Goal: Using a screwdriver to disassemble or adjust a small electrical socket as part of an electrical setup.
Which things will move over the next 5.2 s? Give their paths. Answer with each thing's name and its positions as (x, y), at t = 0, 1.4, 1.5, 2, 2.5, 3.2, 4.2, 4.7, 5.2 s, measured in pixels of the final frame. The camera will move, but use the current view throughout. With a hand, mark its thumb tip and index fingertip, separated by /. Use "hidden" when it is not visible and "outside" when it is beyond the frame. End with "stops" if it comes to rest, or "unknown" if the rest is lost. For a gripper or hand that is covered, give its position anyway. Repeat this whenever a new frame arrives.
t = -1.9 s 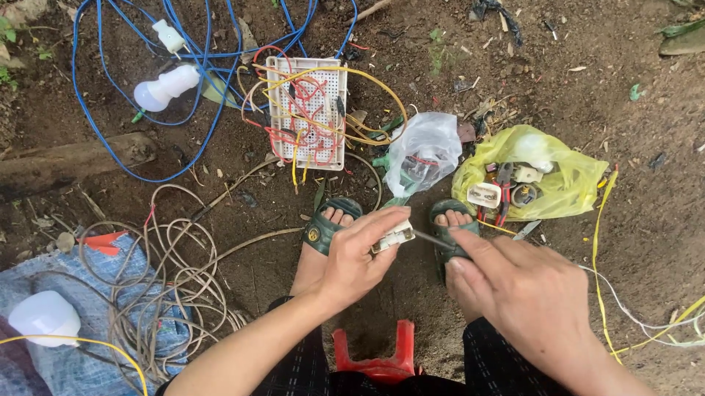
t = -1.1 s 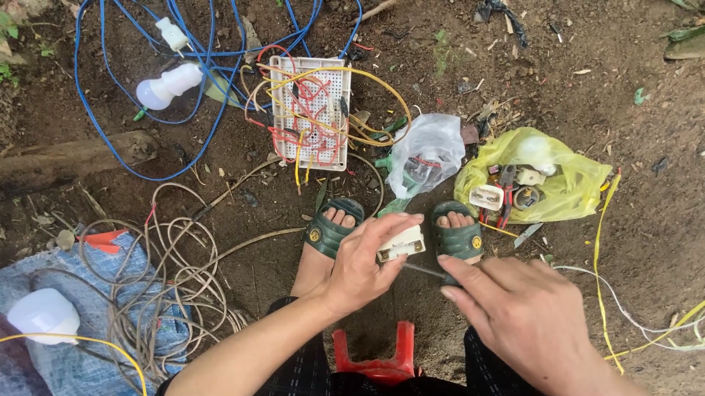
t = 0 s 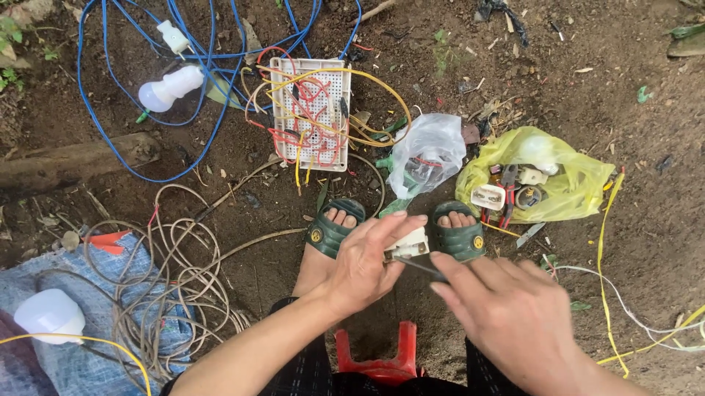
small white electrical socket: (408, 244) (413, 240) (413, 241) (375, 216) (369, 228) (338, 221) (379, 222) (378, 222) (389, 230)
black-handled screwdriver: (438, 274) (452, 228) (452, 228) (494, 185) (413, 171) (419, 168) (461, 231) (456, 241) (453, 221)
left hand: (407, 248)/(399, 214) (403, 253)/(416, 243) (400, 252)/(412, 242) (377, 226)/(378, 216) (375, 241)/(370, 228) (345, 241)/(340, 218) (383, 246)/(376, 220) (384, 246)/(378, 220) (394, 256)/(386, 226)
right hand: (431, 284)/(438, 261) (424, 249)/(424, 227) (421, 249)/(422, 226) (460, 182)/(459, 177) (417, 183)/(416, 170) (426, 178)/(434, 180) (428, 235)/(423, 231) (424, 234)/(423, 230) (411, 237)/(423, 225)

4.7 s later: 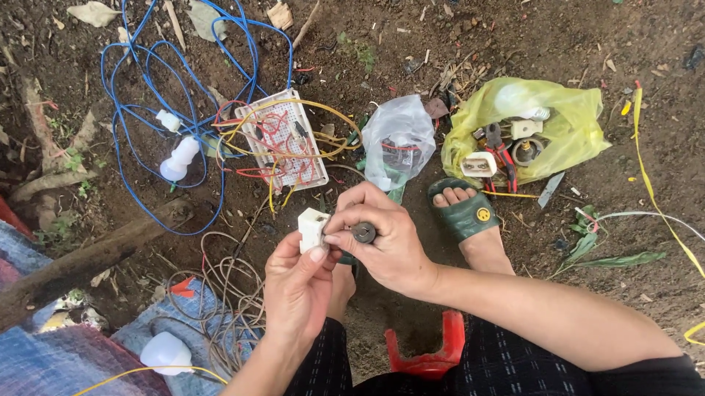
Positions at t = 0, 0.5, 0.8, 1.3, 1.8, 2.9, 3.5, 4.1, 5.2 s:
small white electrical socket: (312, 230) (322, 234) (327, 235) (333, 231) (341, 234) (333, 223) (339, 222) (332, 222) (326, 225)
black-handled screwdriver: (363, 232) (374, 211) (372, 207) (378, 213) (384, 218) (382, 230) (379, 230) (383, 231) (387, 233)
left hand: (320, 250)/(315, 227) (330, 257)/(321, 231) (338, 256)/(327, 231) (337, 252)/(333, 231) (342, 252)/(341, 230) (333, 236)/(334, 220) (344, 239)/(332, 222) (340, 237)/(332, 219) (320, 239)/(328, 228)
right hand: (327, 234)/(326, 230) (334, 237)/(343, 223) (337, 234)/(348, 219) (344, 243)/(349, 221) (347, 236)/(358, 230) (392, 241)/(375, 213) (397, 230)/(374, 216) (383, 243)/(380, 215) (393, 243)/(390, 223)

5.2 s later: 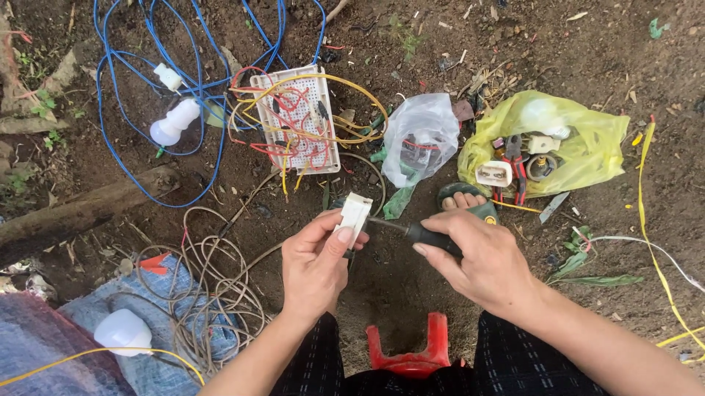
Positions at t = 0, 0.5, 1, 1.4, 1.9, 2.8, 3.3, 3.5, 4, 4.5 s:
small white electrical socket: (354, 217) (356, 219) (402, 274) (391, 281) (396, 281) (375, 263) (384, 297) (397, 327) (401, 334) (394, 331)
black-handled screwdriver: (420, 233) (420, 228) (417, 239) (414, 242) (424, 238) (432, 241) (443, 271) (444, 275) (453, 278) (460, 277)
left hand: (347, 231)/(354, 220) (351, 234)/(358, 224) (387, 302)/(384, 291) (370, 304)/(373, 299) (379, 304)/(384, 290) (369, 280)/(369, 265) (384, 316)/(375, 304) (377, 351)/(388, 334) (380, 351)/(388, 338) (368, 353)/(385, 334)
right hand: (424, 244)/(424, 223) (425, 236)/(419, 218) (423, 244)/(408, 228) (420, 247)/(405, 230) (424, 249)/(410, 228) (425, 261)/(426, 223) (446, 284)/(435, 256) (456, 282)/(432, 260) (456, 301)/(447, 264) (456, 303)/(449, 261)

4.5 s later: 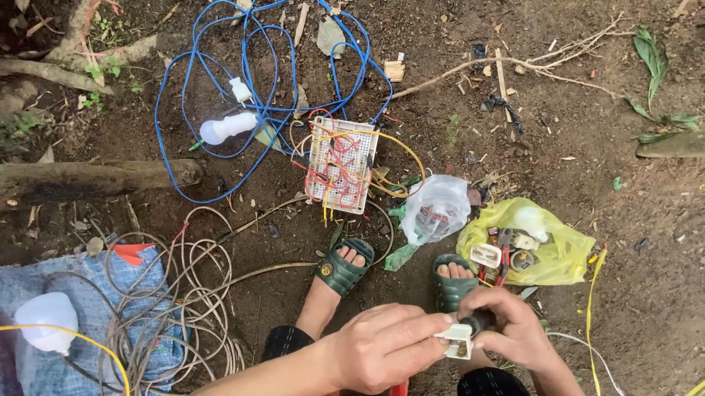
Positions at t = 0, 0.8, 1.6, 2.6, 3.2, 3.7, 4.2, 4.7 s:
small white electrical socket: (456, 340) (400, 268) (402, 262) (399, 256) (399, 254) (399, 255) (401, 258) (403, 263)
black-handled screwdriver: (476, 322) (457, 299) (459, 295) (453, 284) (449, 286) (441, 282) (444, 290) (433, 292)
left hand: (434, 354)/(444, 343) (397, 283)/(397, 274) (400, 278)/(399, 271) (395, 269)/(395, 261) (394, 267)/(395, 261) (396, 269)/(395, 261) (398, 271)/(399, 262) (401, 274)/(399, 272)
right hand: (471, 344)/(467, 308) (460, 305)/(467, 291) (458, 309)/(460, 288) (453, 296)/(449, 272) (447, 298)/(455, 276) (439, 299)/(444, 273) (440, 305)/(437, 276) (439, 295)/(422, 282)

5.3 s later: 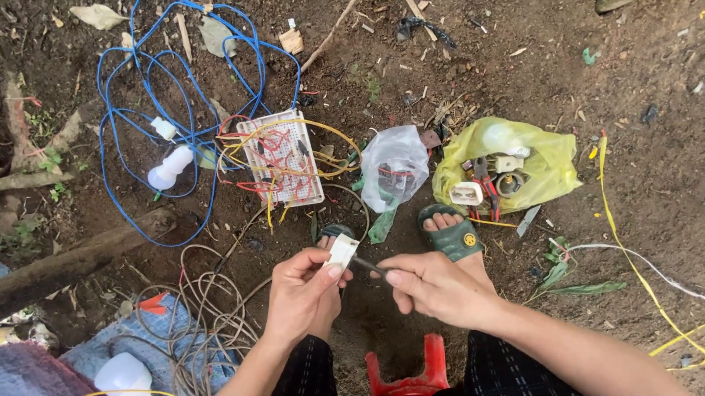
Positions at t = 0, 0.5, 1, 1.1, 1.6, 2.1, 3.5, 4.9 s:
small white electrical socket: (342, 253) (339, 253) (341, 254) (342, 253) (343, 256) (356, 263) (327, 265) (291, 367)
black-handled screwdriver: (388, 275) (391, 280) (384, 276) (386, 276) (402, 290) (415, 281) (395, 193) hidden
left hand: (340, 269)/(342, 263) (339, 267)/(339, 257) (338, 269)/(339, 247) (340, 268)/(340, 248) (341, 272)/(342, 249) (359, 274)/(347, 262) (332, 273)/(318, 266) (272, 379)/(266, 379)
right hand: (388, 276)/(369, 278) (386, 278)/(366, 262) (384, 286)/(379, 259) (384, 286)/(375, 259) (388, 281)/(369, 282) (398, 270)/(379, 270) (394, 197)/(395, 192) (373, 256)/(376, 253)

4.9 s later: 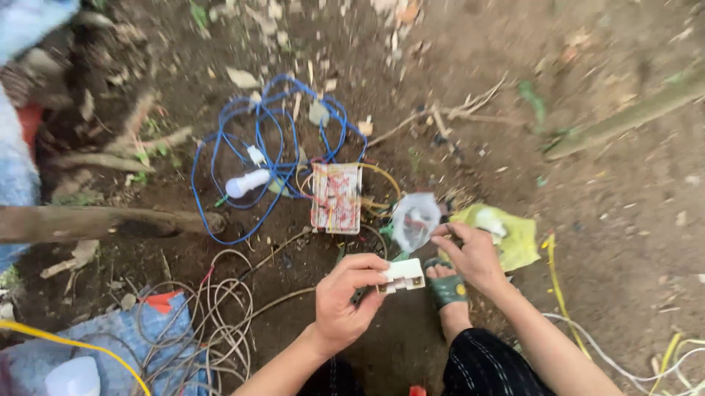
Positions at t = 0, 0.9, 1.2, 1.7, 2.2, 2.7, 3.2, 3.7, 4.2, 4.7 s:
small white electrical socket: (402, 275) outside outside (425, 377) (442, 373) (470, 394) (497, 381) (504, 377) (503, 380) (498, 387)
left hand: (381, 285)/(381, 280) outside outside outside/(422, 373) outside/(438, 362) (458, 384)/(452, 350) (490, 373)/(487, 357) (497, 375)/(499, 357) (498, 376)/(492, 361) (500, 378)/(491, 364)
right hand: (434, 239)/(436, 239) outside outside outside outside outside outside outside outside outside

